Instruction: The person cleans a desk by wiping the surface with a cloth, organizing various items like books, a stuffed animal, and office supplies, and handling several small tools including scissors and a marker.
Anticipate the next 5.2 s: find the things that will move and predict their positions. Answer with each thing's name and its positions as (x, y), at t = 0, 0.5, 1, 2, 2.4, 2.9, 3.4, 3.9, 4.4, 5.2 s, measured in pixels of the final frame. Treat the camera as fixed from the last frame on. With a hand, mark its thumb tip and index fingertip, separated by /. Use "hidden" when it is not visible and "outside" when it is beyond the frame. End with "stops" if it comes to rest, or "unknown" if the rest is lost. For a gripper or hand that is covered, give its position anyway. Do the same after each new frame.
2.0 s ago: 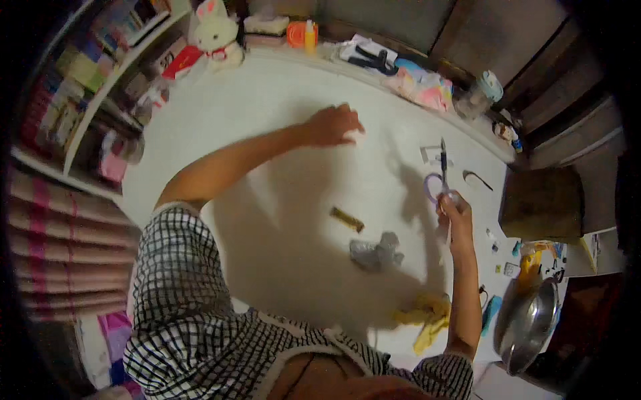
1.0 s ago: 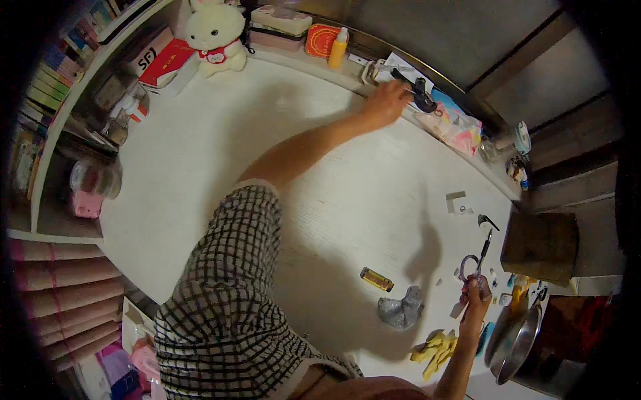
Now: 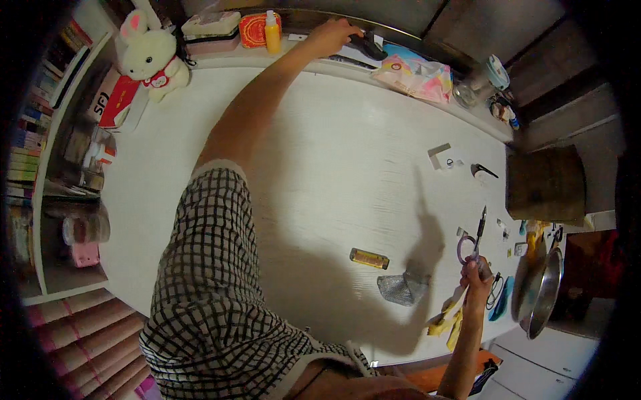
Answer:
black pen: (481, 230) (479, 238) (478, 241) (485, 239) (476, 244) (474, 251) (474, 268) (466, 289) (384, 306) (314, 159)
purple ring with paper scraps: (468, 251) (466, 259) (464, 262) (471, 259) (463, 264) (462, 270) (464, 287) (456, 314) (480, 312) (394, 264)
black hand gripper on white card: (364, 43) (363, 46) (363, 41) (380, 46) (364, 28) (357, 51) stops
left hand: (350, 37)/(360, 30) (343, 65)/(358, 43) (346, 41)/(354, 29) (362, 45)/(367, 37) (347, 34)/(353, 17) (341, 59)/(346, 42) (406, 119)/(419, 102) (464, 307)/(465, 305) (388, 314)/(390, 311) (304, 172)/(306, 169)
right hand: (471, 259)/(467, 260) (470, 265)/(465, 268) (468, 269)/(463, 270) (472, 264)/(468, 269) (466, 271)/(461, 273) (466, 277)/(462, 277) (469, 295)/(463, 295) (450, 316)/(448, 307) (481, 316)/(477, 312) (397, 262)/(398, 248)

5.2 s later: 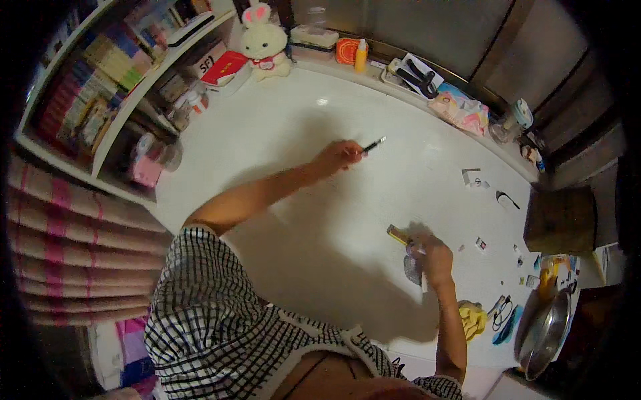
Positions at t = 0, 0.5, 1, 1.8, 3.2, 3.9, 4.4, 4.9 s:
purple ring with paper scraps: (415, 250) (403, 254) (397, 250) (454, 247) (493, 312) (488, 301) (468, 298) (463, 302)
yellow lighter: (400, 236) (396, 236) (394, 229) (461, 222) (496, 187) (415, 274) (271, 257) (235, 220)
left hand: (361, 154)/(362, 154) (399, 64)/(401, 60) (411, 63)/(416, 57) (441, 178)/(449, 177) (481, 185)/(477, 181) (379, 256)/(377, 247) (255, 229)/(258, 227) (178, 182)/(175, 181)
right hand: (417, 249)/(420, 237) (410, 256)/(412, 236) (406, 256)/(412, 241) (455, 236)/(444, 235) (499, 308)/(498, 303) (498, 292)/(490, 286) (477, 300)/(472, 284) (477, 306)/(476, 293)

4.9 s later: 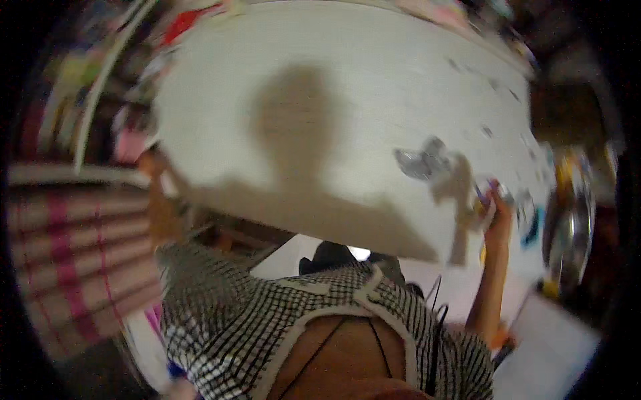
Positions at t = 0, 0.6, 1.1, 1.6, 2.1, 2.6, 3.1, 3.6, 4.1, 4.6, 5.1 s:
purple ring with paper scraps: (487, 192) (467, 180) (497, 189) (492, 210) (408, 146) (453, 134) (467, 121) (474, 129) (469, 95) (461, 67) (483, 66)
yellow lighter: (209, 139) (166, 117) stops
gray bubble wrap: (423, 161) (423, 161) (423, 161) (423, 161) (430, 135) (488, 110) (505, 145) (529, 146) stops
small white packaging box: (467, 64) (467, 64) (467, 64) (467, 64) (467, 64) (467, 64) (467, 64) (467, 64) (476, 53) (489, 46) (520, 54)
white oval holder with black hook: (507, 86) (507, 86) (507, 86) (507, 86) (507, 86) (507, 86) (507, 86) (507, 86) (507, 86) (513, 78) (523, 75)
small white packet with red label: (488, 132) (488, 132) (488, 132) (488, 132) (488, 132) (488, 132) (488, 132) (497, 117) (533, 79) (500, 109) (500, 109)
left hand: (166, 150)/(163, 150) (395, 171)/(402, 156) (501, 192)/(499, 191) (495, 217)/(494, 207) (405, 150)/(408, 142) (455, 143)/(459, 130) (470, 125)/(473, 118) (481, 89)/(477, 103) (469, 53)/(456, 39) (479, 52)/(470, 61) (501, 58)/(492, 65)
right hand: (503, 193)/(498, 180) (481, 185)/(476, 171) (512, 199)/(514, 184) (496, 222)/(502, 214) (445, 144)/(440, 137) (489, 113)/(492, 103) (515, 149)/(513, 128) (496, 113)/(497, 104) (531, 71)/(524, 68) (513, 84)/(510, 80) (523, 80)/(522, 75)

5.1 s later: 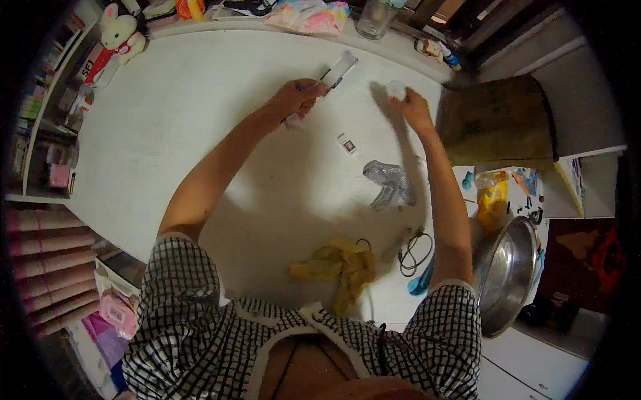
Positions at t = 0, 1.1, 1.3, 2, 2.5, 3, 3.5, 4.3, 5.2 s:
purple ring with paper scraps: (299, 101) (351, 66) (382, 62) hidden hidden (411, 95) (359, 163) (340, 199) (301, 225)
small white packaging box: (340, 70) (387, 50) (418, 51) (425, 49) (422, 47) (422, 47) hidden hidden hidden
white oval holder with black hook: (397, 92) (399, 126) (403, 135) (448, 162) (452, 166) (481, 168) (403, 155) (390, 221) (319, 225)
left hand: (327, 83)/(317, 95) (375, 45)/(364, 63) (400, 42)/(392, 55) (405, 49)/(395, 38) (391, 64)/(399, 48) (428, 99)/(425, 97) (376, 139)/(371, 147) (359, 202)/(384, 192) (298, 204)/(300, 177)
right hand: (393, 98)/(396, 92) (397, 135)/(399, 128) (398, 146)/(398, 138) (428, 169)/(429, 157) (432, 172)/(434, 162) (472, 170)/(452, 158) (409, 165)/(413, 138) (397, 227)/(397, 218) (333, 206)/(332, 208)

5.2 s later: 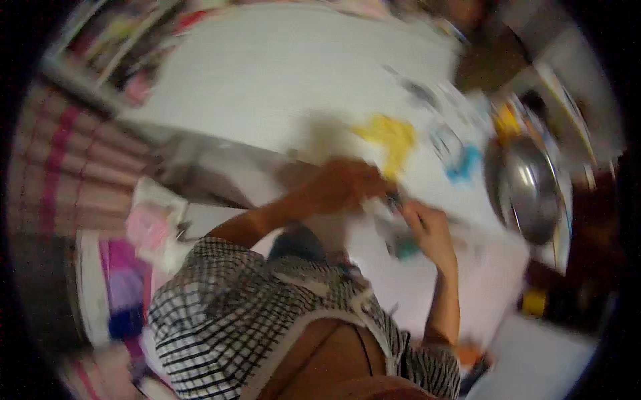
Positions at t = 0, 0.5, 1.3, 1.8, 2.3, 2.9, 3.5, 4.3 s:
purple ring with paper scraps: (371, 203) (158, 150) (72, 106) (77, 102) (77, 117) (131, 108) (158, 101) (206, 93)
gray bubble wrap: (422, 95) (422, 95) (422, 95) (422, 95) (422, 95) (422, 95) (294, 76) (272, 70)
yellow cloth: (389, 139) (389, 139) (389, 139) (389, 139) (389, 139) (376, 132) (201, 113) (201, 113)
white oval holder with black hook: (392, 199) (156, 129) (69, 96) (68, 97) hidden hidden hidden hidden
small white packet with red label: (432, 155) (432, 155) (432, 155) (432, 155) (432, 155) (432, 155) (432, 155) (268, 103)
left hand: (374, 184)/(385, 159) (143, 145)/(143, 137) (63, 97)/(67, 96) (67, 93)/(68, 93) (74, 113)/(69, 112) (119, 103)/(121, 100) (262, 57)/(268, 48) (214, 79)/(224, 83)
right hand: (404, 198)/(402, 200) (188, 106)/(191, 106) (194, 50)/(201, 54) (221, 31)/(227, 38) (205, 43)/(209, 46) (395, 154)/(402, 143) (291, 74)/(293, 67) (222, 78)/(229, 72)

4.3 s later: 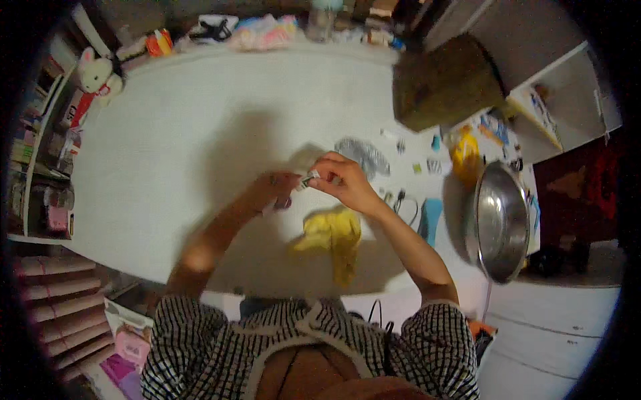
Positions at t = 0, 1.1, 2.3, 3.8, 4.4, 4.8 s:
purple ring with paper scraps: (281, 201) (195, 228) hidden (373, 203) (156, 255) (125, 258)
gray bubble wrap: (364, 156) (364, 156) (408, 185) (364, 254) (364, 254) hidden
yellow cloth: (332, 238) (332, 238) (344, 236) (282, 209) stops
bundled white and blue cable: (387, 198) (387, 198) (387, 198) (393, 216) (268, 5) (226, 19)
left hand: (294, 179)/(302, 181) (195, 204)/(201, 199) (341, 236)/(339, 210) (376, 207)/(379, 195) (167, 241)/(166, 230) (132, 245)/(132, 239)
right hand: (313, 178)/(315, 166) (349, 143)/(351, 119) (410, 193)/(415, 181) (392, 220)/(399, 213) (258, 9)/(267, 11) (220, 24)/(230, 22)

